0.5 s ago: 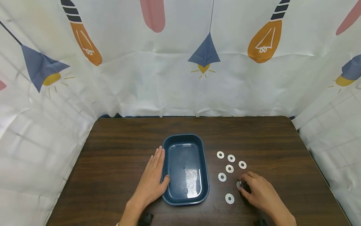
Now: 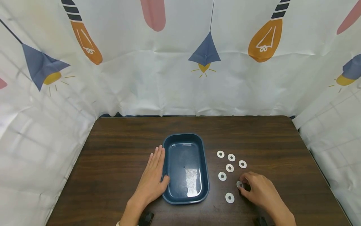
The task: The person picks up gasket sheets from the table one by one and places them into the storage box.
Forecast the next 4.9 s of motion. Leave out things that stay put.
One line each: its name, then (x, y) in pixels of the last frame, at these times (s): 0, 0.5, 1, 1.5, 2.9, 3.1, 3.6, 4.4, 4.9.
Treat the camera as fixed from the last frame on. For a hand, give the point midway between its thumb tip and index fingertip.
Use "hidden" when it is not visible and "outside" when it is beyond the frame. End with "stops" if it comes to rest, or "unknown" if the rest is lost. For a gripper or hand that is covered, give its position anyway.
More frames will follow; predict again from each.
silver ring gasket: (240, 185) (240, 185) (241, 186) (240, 185) (239, 183) (238, 182) (237, 179) (232, 172) (227, 167)
right hand: (236, 189) (237, 188) (237, 190) (237, 188) (235, 186) (235, 185) (234, 182) (228, 175) (223, 170)

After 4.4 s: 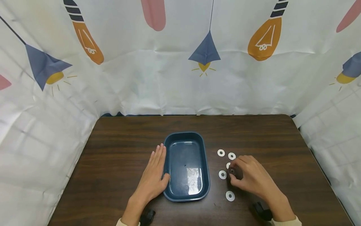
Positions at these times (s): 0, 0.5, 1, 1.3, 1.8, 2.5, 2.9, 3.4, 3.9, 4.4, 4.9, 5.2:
silver ring gasket: (232, 170) (227, 166) (221, 163) (216, 160) (210, 156) (201, 152) (195, 151) (188, 152) (185, 156) (186, 160) stops
right hand: (228, 173) (223, 169) (217, 164) (212, 162) (205, 159) (195, 155) (189, 155) (182, 155) (177, 155) (182, 152) (194, 154) (204, 160)

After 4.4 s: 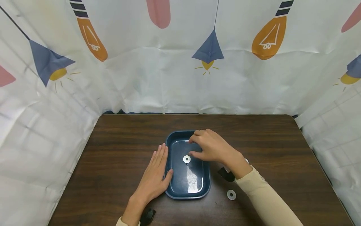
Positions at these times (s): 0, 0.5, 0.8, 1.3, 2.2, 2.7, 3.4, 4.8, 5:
right hand: (184, 150) (196, 152) (206, 159) (219, 174) (227, 193) (228, 196) (228, 200) stops

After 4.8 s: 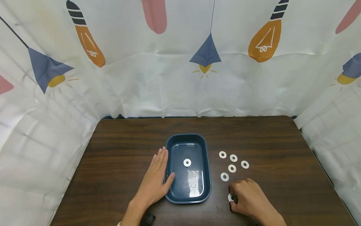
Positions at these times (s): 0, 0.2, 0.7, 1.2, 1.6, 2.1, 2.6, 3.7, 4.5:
silver ring gasket: (232, 198) (232, 198) (231, 197) (230, 196) (230, 193) (231, 189) (230, 184) (223, 170) (213, 162)
right hand: (231, 203) (229, 202) (228, 202) (227, 201) (227, 196) (226, 191) (226, 187) (219, 173) (209, 166)

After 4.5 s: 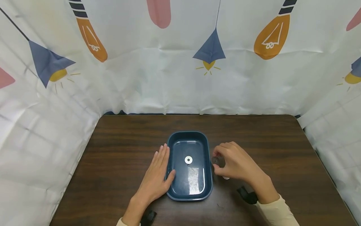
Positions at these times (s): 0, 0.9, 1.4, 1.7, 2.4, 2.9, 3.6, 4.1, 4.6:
silver ring gasket: (215, 161) (204, 153) (199, 151) (194, 149) (186, 145) (186, 152) stops
right hand: (211, 164) (199, 157) (193, 154) (189, 152) (180, 148) (179, 143) (193, 146) (202, 153) (213, 163)

